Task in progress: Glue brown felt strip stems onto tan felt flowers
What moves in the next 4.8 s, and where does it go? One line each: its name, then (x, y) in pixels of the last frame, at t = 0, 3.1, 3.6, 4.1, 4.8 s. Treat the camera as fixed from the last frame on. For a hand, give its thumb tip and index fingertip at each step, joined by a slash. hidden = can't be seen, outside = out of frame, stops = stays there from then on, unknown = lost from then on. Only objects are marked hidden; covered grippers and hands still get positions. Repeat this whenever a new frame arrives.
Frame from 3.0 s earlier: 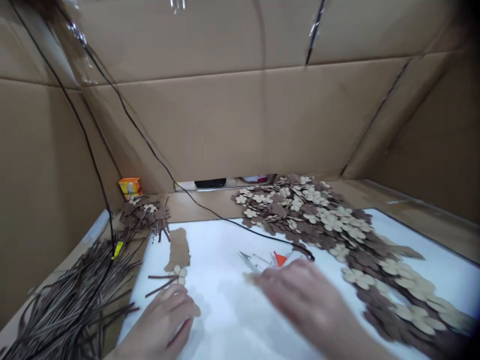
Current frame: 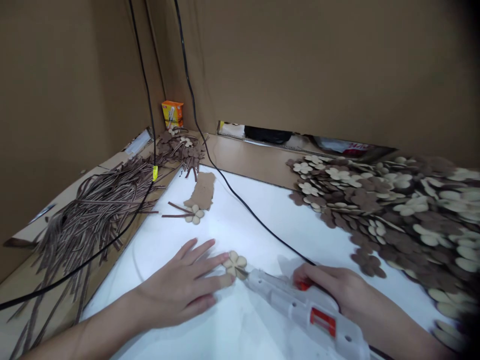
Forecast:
white hot glue gun: (307, 313) (289, 235) (290, 243) (296, 272) (296, 272)
brown felt strip: hidden hidden hidden (53, 102) (135, 225)
left hand: (211, 296)/(236, 280) (147, 208)/(146, 203) (137, 188)/(135, 193) (51, 95)/(60, 110) (132, 176)/(135, 188)
right hand: (305, 295)/(301, 292) (317, 248)/(296, 230) unknown

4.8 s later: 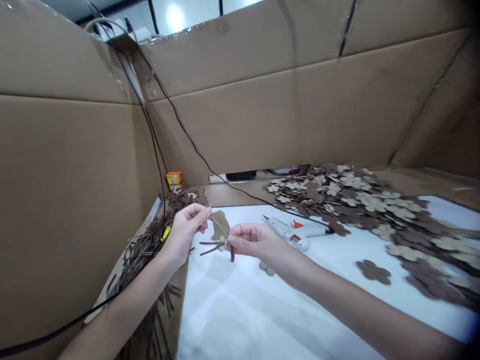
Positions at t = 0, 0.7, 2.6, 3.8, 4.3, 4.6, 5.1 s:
brown felt strip: (224, 232) (245, 229) (229, 227) (228, 228) (229, 227) (233, 230) (233, 228)
left hand: (212, 212)/(208, 220) (247, 223)/(240, 235) (237, 222)/(236, 233) unknown
right hand: (226, 236)/(231, 245) (244, 219)/(245, 224) (226, 212)/(228, 219) (225, 210)/(229, 221) (224, 209)/(227, 218) (230, 212)/(232, 217) (230, 216)/(234, 223)

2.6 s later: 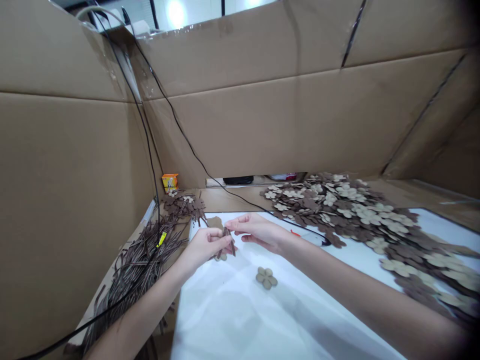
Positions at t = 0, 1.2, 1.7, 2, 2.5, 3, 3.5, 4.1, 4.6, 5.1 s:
brown felt strip: (228, 240) (227, 242) (227, 240) (231, 243) (232, 241) (233, 243) (237, 248) stops
right hand: (225, 225)/(227, 231) (224, 223)/(228, 233) (223, 221)/(225, 230) (229, 225)/(231, 229) (230, 229)/(233, 235) (233, 226)/(231, 238) (236, 235)/(239, 241) stops

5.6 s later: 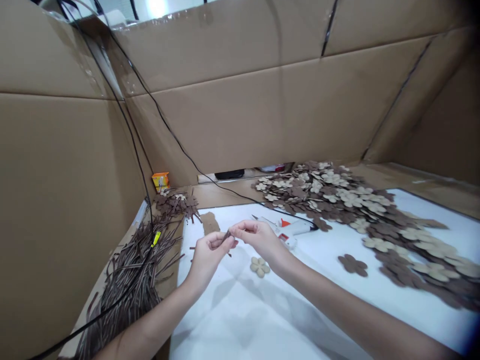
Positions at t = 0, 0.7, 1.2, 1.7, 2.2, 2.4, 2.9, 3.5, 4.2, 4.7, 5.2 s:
brown felt strip: (228, 240) (249, 275) (252, 268) (255, 272) (257, 277) (255, 284) (254, 283) (258, 279) (260, 276) (259, 279) (262, 276)
left hand: (234, 237)/(235, 241) (255, 260)/(253, 270) (260, 260)/(254, 272) (260, 270)/(258, 281) (261, 270)/(257, 282) (259, 267)/(259, 283) (261, 269)/(262, 281) (263, 269)/(264, 280) (269, 279)/(262, 281) (263, 268)/(261, 282) (270, 274)/(265, 281)
right hand: (230, 230)/(231, 238) (253, 258)/(250, 269) (277, 270)/(266, 258) (264, 268)/(264, 274) (265, 268)/(266, 277) (266, 266)/(268, 278) (265, 265)/(270, 279) (265, 266)/(268, 279) (268, 266)/(270, 279) (270, 264)/(271, 276) (269, 269)/(269, 278)

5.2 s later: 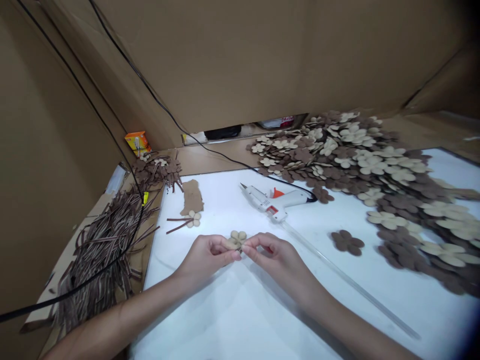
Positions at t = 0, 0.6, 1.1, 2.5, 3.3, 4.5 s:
brown felt strip: (235, 253) (232, 262) (231, 253) (224, 258) stops
left hand: (243, 253)/(237, 258) (241, 244)/(242, 256) (237, 243)/(234, 253) (239, 240)/(235, 249) (242, 239)/(235, 249) (239, 251)/(224, 259)
right hand: (244, 245)/(243, 253) (246, 243)/(247, 254) (245, 239)/(246, 249) (248, 244)/(237, 239) (257, 251)/(239, 242) (248, 256)/(239, 247)

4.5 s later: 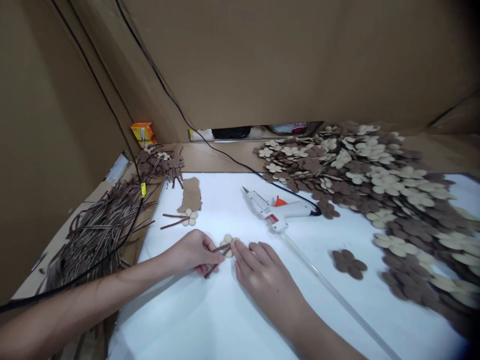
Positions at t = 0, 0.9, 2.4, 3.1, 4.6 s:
tan felt flower: (227, 246) (226, 247) (209, 245) stops
brown felt strip: (216, 258) (217, 269) (212, 273) (217, 262) (218, 264)
left hand: (233, 256)/(216, 262) (223, 254)/(214, 268) (219, 246)/(210, 252) (212, 239)/(206, 248) (210, 238)/(214, 250)
right hand: (241, 262)/(232, 252) (239, 266)/(227, 248) (222, 250)/(220, 249) (208, 258)/(213, 276) (214, 251)/(216, 272)

